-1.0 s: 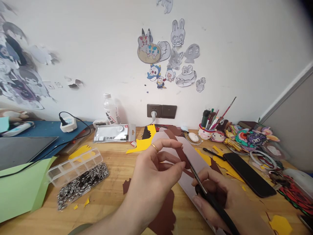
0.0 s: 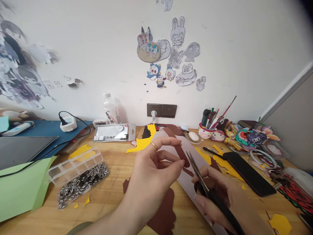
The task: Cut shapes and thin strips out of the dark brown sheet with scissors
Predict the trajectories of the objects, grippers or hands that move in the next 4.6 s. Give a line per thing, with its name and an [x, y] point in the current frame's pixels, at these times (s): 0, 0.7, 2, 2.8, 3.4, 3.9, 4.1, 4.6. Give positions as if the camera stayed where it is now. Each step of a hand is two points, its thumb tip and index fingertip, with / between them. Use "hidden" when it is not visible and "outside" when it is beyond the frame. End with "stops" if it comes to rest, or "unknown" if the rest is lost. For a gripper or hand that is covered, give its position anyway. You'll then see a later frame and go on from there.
black-handled scissors: [205, 187] [205, 190] [207, 195] [206, 194] [225, 181] [215, 184] [216, 183] [215, 190]
long dark brown paper strip: [180, 153] [178, 149] [185, 155] [186, 156] [196, 167] [191, 169] [192, 169] [194, 171]
left hand: [186, 160]/[181, 144] [182, 158]/[179, 139] [195, 171]/[184, 142] [194, 171]/[185, 142] [202, 185]/[191, 148] [192, 160]/[183, 144] [192, 161]/[189, 161] [194, 164]/[189, 165]
right hand: [195, 194]/[195, 188] [195, 199]/[199, 194] [190, 196]/[193, 191] [191, 195]/[197, 192] [200, 177]/[205, 167] [196, 181]/[201, 168] [195, 183]/[201, 170] [194, 196]/[195, 185]

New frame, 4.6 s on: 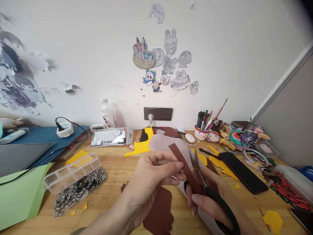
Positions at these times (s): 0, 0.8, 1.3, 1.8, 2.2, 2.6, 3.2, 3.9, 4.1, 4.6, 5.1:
black-handled scissors: [206, 187] [204, 193] stops
right hand: [187, 195]/[188, 184] [188, 200]/[185, 189] [188, 199]/[187, 188] [188, 198]/[188, 190] [189, 199]/[187, 190] [189, 197]/[189, 191] [189, 199]/[191, 192] [190, 199]/[192, 193] [190, 199]/[191, 192] [192, 199]/[192, 193] [192, 198]/[193, 193]

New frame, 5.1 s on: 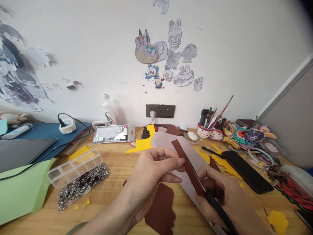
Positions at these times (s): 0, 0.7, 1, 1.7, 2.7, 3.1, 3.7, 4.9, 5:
black-handled scissors: [206, 192] [206, 189] [219, 180] [210, 180] [200, 193] [200, 193] [203, 193] [211, 197] [215, 200]
long dark brown paper strip: [188, 167] [184, 163] [188, 167] [189, 174] [185, 169] [186, 169] [188, 170] [194, 183] [198, 180]
left hand: [188, 159]/[183, 164] [182, 153]/[178, 157] [187, 159]/[181, 162] [185, 158]/[180, 162] [183, 155]/[179, 162] [185, 157]/[180, 163] [187, 159]/[182, 166] [187, 159]/[184, 169] [187, 159]/[185, 169]
right hand: [196, 197]/[198, 192] [195, 197]/[194, 188] [199, 181]/[200, 168] [193, 182]/[193, 173] [191, 198]/[182, 194] [189, 197]/[179, 187] [191, 196]/[180, 188] [192, 199]/[182, 195] [193, 199]/[184, 196]

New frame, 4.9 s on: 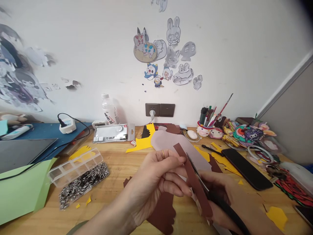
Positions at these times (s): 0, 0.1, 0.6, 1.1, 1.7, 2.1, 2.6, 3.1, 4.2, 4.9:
long dark brown paper strip: [194, 180] [197, 177] [192, 175] [192, 174] [191, 173] [191, 173] [192, 172] [188, 167] [190, 174] [191, 174]
right hand: [192, 196]/[182, 192] [192, 196]/[183, 193] [199, 194]/[190, 198] [195, 194]/[186, 196] [197, 197]/[188, 197] [197, 198]/[188, 197] [203, 198]/[188, 197] [197, 201]/[190, 200] [195, 197]/[189, 194] [193, 197]/[187, 197]

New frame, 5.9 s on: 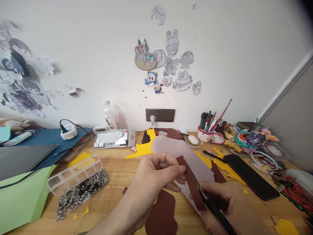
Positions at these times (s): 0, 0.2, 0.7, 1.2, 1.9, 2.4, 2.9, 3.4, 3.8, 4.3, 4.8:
black-handled scissors: [206, 200] [206, 200] [206, 202] [207, 195] [203, 200] [202, 201] [205, 203] [206, 202] [206, 201] [212, 195] [209, 196]
long dark brown paper strip: [192, 183] [192, 183] [190, 179] [192, 184] [181, 169] [186, 180] [189, 185] [192, 184] [193, 185] [194, 185] [190, 184]
left hand: [186, 165]/[183, 174] [187, 165]/[183, 174] [183, 160]/[178, 171] [186, 166]/[181, 176] [175, 154]/[172, 161] [184, 165]/[177, 172] [188, 170]/[182, 179] [191, 173]/[186, 183] [191, 175]/[187, 184] [194, 176]/[188, 182] [193, 171]/[185, 176]
right hand: [203, 207]/[191, 209] [199, 209]/[187, 207] [197, 209]/[186, 208] [201, 204]/[188, 200] [193, 211]/[188, 202] [192, 213]/[187, 208] [193, 213]/[189, 209] [191, 211]/[194, 212] [191, 206]/[191, 207] [195, 197]/[192, 194] [192, 205]/[190, 200]

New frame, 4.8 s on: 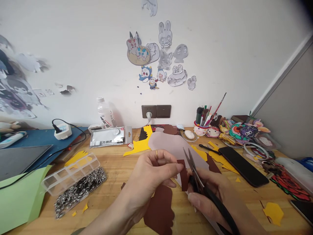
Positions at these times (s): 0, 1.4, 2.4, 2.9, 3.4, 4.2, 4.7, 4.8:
black-handled scissors: [202, 187] [201, 193] [207, 185] [218, 179] [224, 164] [228, 167] [218, 178] [215, 178]
long dark brown paper strip: [184, 176] [179, 183] [170, 168] [184, 179] [184, 159] [187, 155] [178, 159] [176, 156]
left hand: [186, 164]/[179, 169] [182, 167]/[178, 169] [179, 161]/[178, 164] [186, 175]/[187, 178] [175, 153]/[173, 153] [176, 152]/[188, 147] [188, 164]/[188, 163] [186, 163]/[185, 155]
right hand: [186, 195]/[185, 191] [186, 204]/[187, 199] [189, 189]/[189, 189] [195, 173]/[193, 162] [201, 161]/[203, 152] [204, 164]/[207, 154] [193, 175]/[196, 163] [192, 176]/[193, 164]

